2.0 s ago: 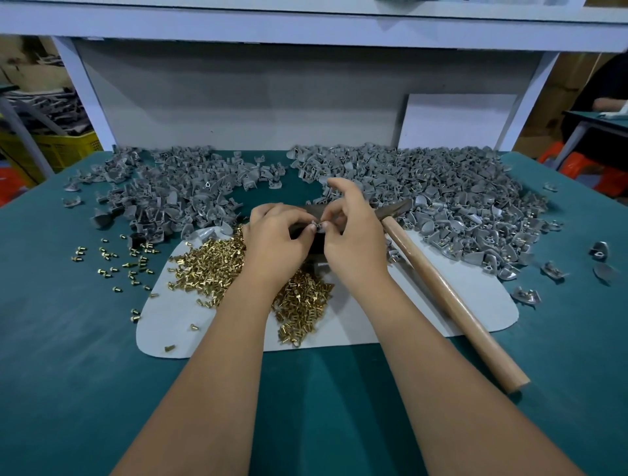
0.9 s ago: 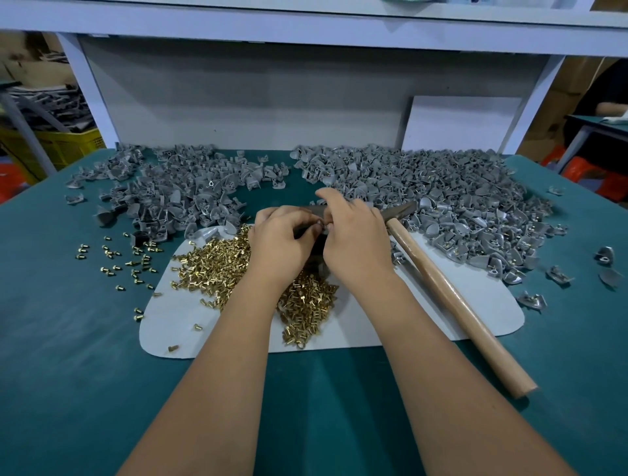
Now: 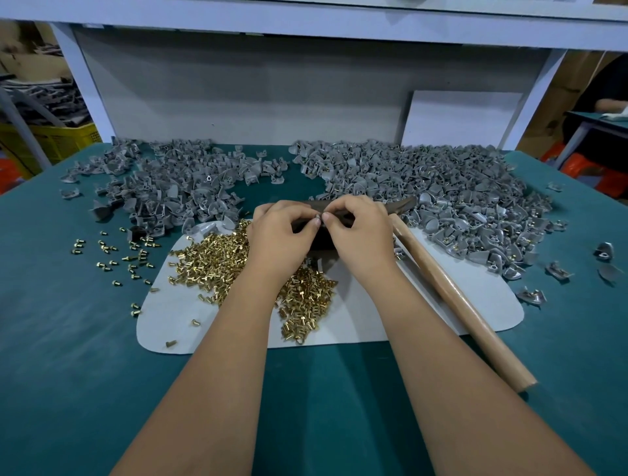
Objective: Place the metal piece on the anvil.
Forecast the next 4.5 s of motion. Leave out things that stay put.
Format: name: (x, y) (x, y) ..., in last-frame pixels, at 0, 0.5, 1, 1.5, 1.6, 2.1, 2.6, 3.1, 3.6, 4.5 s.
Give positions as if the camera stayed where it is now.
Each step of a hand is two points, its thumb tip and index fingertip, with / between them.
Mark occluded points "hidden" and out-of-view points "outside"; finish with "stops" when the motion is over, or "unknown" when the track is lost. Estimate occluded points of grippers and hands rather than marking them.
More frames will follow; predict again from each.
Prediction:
right hand: (324, 213)/(322, 213) (328, 210)/(323, 216) (345, 198)/(326, 201) (326, 210)/(324, 217) (326, 208)/(325, 216) (327, 210)/(324, 216) (394, 214)/(402, 207) (364, 208)/(364, 202) (326, 207)/(324, 209) (326, 207)/(324, 211)

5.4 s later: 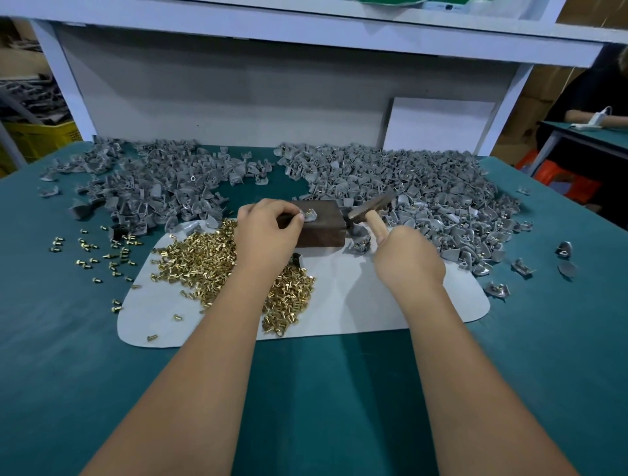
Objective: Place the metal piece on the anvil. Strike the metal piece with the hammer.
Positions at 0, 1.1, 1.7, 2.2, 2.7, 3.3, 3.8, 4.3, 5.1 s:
wooden-handled hammer: (410, 268) (392, 253) (394, 245) (387, 259) (387, 260) (391, 251) (409, 256) (434, 277) (436, 284)
right hand: (390, 241)/(389, 240) (360, 231)/(344, 176) (363, 239)/(352, 184) (356, 246)/(339, 193) (358, 242)/(339, 186) (363, 233)/(350, 174) (379, 231)/(371, 181) (408, 245)/(407, 241) (310, 200)/(307, 205)

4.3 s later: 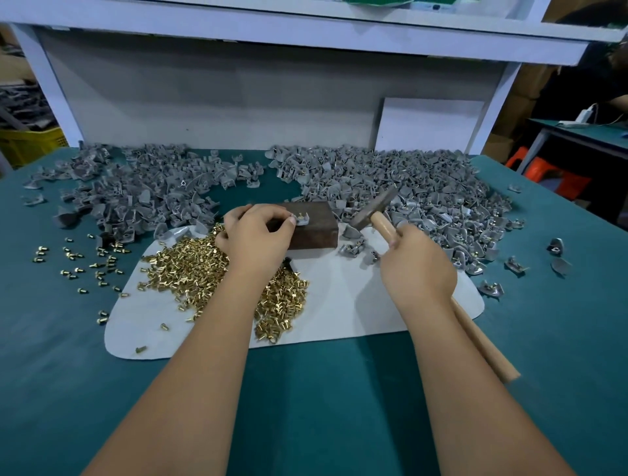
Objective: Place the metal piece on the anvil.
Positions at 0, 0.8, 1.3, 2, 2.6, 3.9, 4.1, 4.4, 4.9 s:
right hand: (401, 246)/(401, 242) (301, 202)/(299, 208) (306, 206)/(301, 210) (308, 206)/(301, 212) (307, 208)/(298, 213) (307, 208)/(300, 216) (303, 208)/(298, 216) (322, 198)/(303, 201) (303, 210)/(298, 212)

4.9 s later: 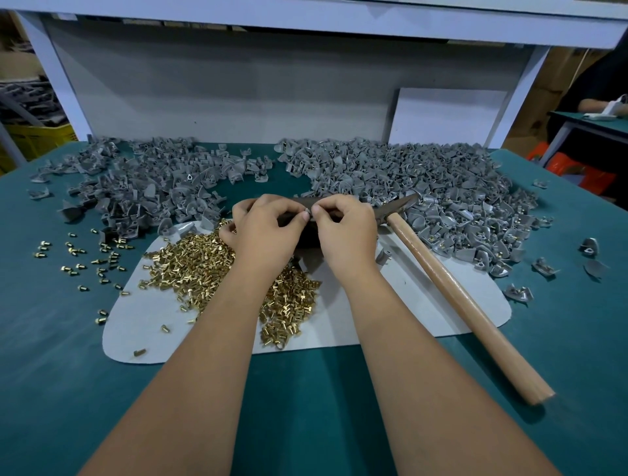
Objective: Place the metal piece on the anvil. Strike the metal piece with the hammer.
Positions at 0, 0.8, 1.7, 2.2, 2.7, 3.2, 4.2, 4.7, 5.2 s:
wooden-handled hammer: (451, 288) (451, 288) (426, 253) (417, 256) (410, 249) (409, 247) (446, 277) (447, 286) (447, 286)
right hand: (314, 205)/(308, 208) (370, 189)/(374, 175) (376, 206)/(366, 163) (369, 220)/(350, 166) (366, 231)/(344, 171) (368, 235)/(347, 175) (415, 239)/(414, 214) (312, 200)/(305, 205) (316, 201)/(316, 203)

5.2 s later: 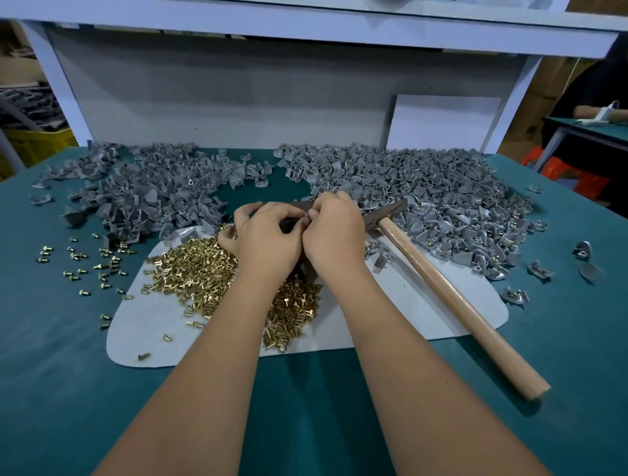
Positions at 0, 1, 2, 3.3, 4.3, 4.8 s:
wooden-handled hammer: (446, 290) (441, 283) (417, 228) (412, 248) (411, 262) (446, 270)
right hand: (316, 206)/(316, 208) (410, 250)/(421, 248) (374, 220)/(354, 158) (372, 216)/(357, 168) (372, 223)/(355, 173) (417, 232)/(409, 209)

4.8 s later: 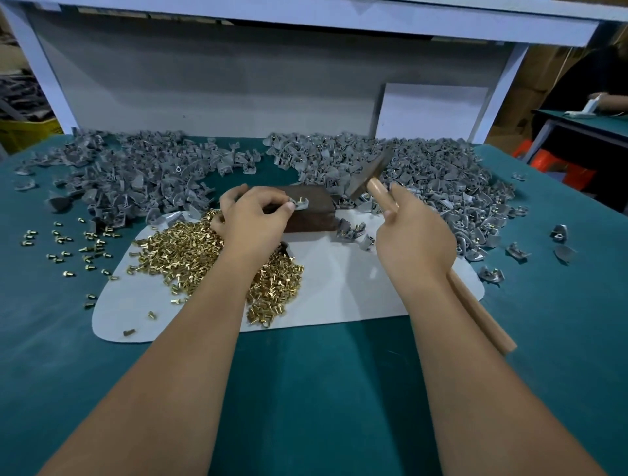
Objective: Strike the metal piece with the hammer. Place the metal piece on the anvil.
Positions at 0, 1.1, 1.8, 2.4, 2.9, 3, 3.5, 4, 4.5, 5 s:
wooden-handled hammer: (424, 248) (424, 266) stops
small gray metal piece: (300, 204) (304, 205) hidden hidden hidden hidden hidden hidden (282, 248) (282, 248)
small gray metal piece: hidden hidden hidden hidden (185, 198) (190, 190) (207, 183) (212, 184) (217, 184) (222, 185)
left hand: (291, 199)/(293, 204) (299, 199)/(305, 197) (273, 197)/(294, 182) (197, 221)/(203, 188) (176, 204)/(192, 191) (192, 189)/(193, 180) (201, 189)/(203, 172) (234, 213)/(238, 213) (228, 218)/(231, 213) (228, 185)/(216, 176)
right hand: (399, 214)/(392, 192) (300, 204)/(305, 196) (305, 196)/(305, 174) (242, 230)/(231, 214) (215, 261)/(211, 264) (212, 260)/(210, 263) (243, 229)/(236, 228) (277, 217)/(267, 212) (291, 203)/(285, 200) (315, 193)/(311, 189)

